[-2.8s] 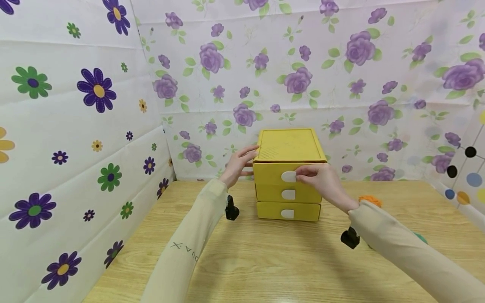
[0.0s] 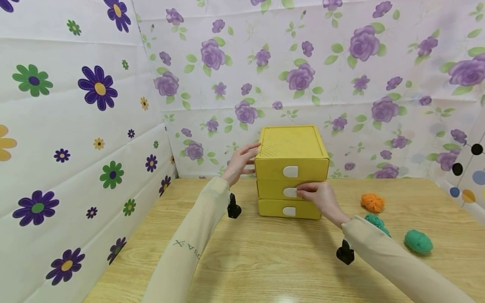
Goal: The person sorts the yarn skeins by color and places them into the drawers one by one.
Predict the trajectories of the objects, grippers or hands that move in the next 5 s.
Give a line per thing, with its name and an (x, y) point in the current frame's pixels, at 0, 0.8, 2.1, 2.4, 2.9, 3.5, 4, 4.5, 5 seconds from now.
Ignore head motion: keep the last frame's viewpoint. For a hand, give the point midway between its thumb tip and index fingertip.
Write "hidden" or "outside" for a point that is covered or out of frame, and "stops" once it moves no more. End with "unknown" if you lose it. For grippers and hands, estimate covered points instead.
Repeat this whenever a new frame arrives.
yellow drawer with white tab: (290, 190) (291, 197) (292, 205) stops
right hand: (292, 191) (293, 196) (295, 209) (295, 210) (296, 211) (315, 211) (339, 203) (356, 202) (368, 213)

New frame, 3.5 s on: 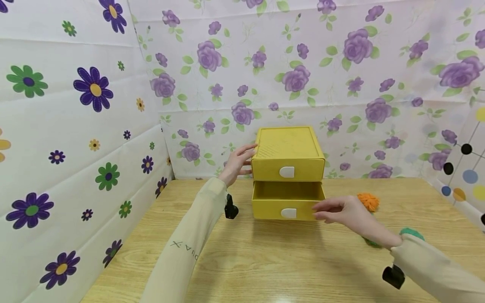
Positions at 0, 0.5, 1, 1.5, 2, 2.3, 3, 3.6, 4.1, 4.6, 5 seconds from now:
loose teal yarn skein: (371, 237) (371, 237) (371, 237) (371, 237) (371, 237) (371, 237) (369, 229) (368, 222) (366, 217) (361, 205) (354, 195)
right hand: (311, 210) (334, 202) (351, 201) (363, 212) (364, 220) (362, 222) (361, 225) (362, 218) (360, 213) (356, 201) (350, 189)

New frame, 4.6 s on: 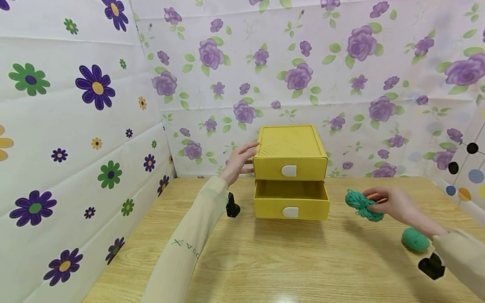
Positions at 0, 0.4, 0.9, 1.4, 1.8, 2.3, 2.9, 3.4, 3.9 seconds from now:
loose teal yarn skein: (365, 205) (357, 195) (344, 187) (325, 183) (307, 182) (289, 180) (276, 182) (277, 197) (277, 197)
right hand: (359, 200) (353, 189) (340, 182) (322, 179) (304, 178) (286, 175) (272, 178) (269, 179) (275, 176)

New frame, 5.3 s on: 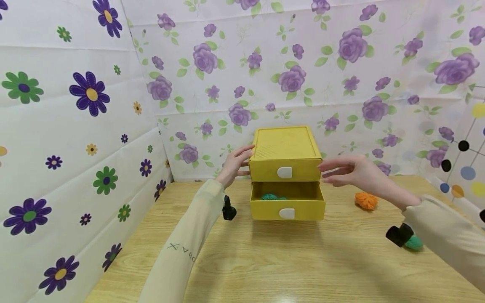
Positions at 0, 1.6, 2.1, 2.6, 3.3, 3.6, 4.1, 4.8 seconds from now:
round teal yarn ball: (413, 242) (413, 242) (413, 242) (413, 242) (410, 238) (409, 238) (402, 227) (391, 210)
right hand: (319, 173) (388, 201) (396, 215) (399, 227) (401, 230) (400, 231) (392, 221) (383, 204)

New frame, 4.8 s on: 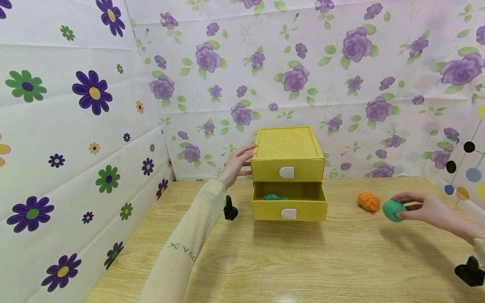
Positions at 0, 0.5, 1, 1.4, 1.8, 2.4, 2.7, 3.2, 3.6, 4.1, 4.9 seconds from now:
round teal yarn ball: (395, 211) (389, 206) (378, 198) (367, 192) (355, 189) (337, 181) (325, 180) (313, 182) (302, 194) stops
right hand: (387, 205) (381, 200) (371, 193) (361, 187) (350, 183) (334, 177) (322, 176) (311, 178) (312, 177) (314, 180) (304, 197)

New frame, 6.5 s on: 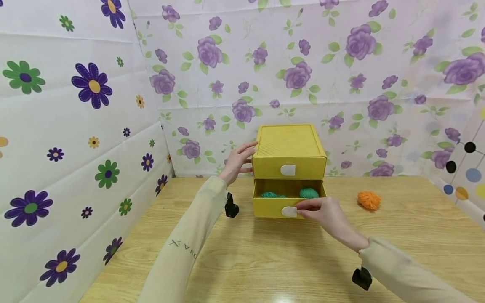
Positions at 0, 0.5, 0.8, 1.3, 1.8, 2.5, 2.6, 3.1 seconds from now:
yellow drawer with white tab: (289, 205) (289, 204) (289, 202) (288, 197) (288, 192) stops
right hand: (292, 208) (291, 207) (291, 204) (290, 196) (289, 191) (289, 189) (289, 189) (290, 199)

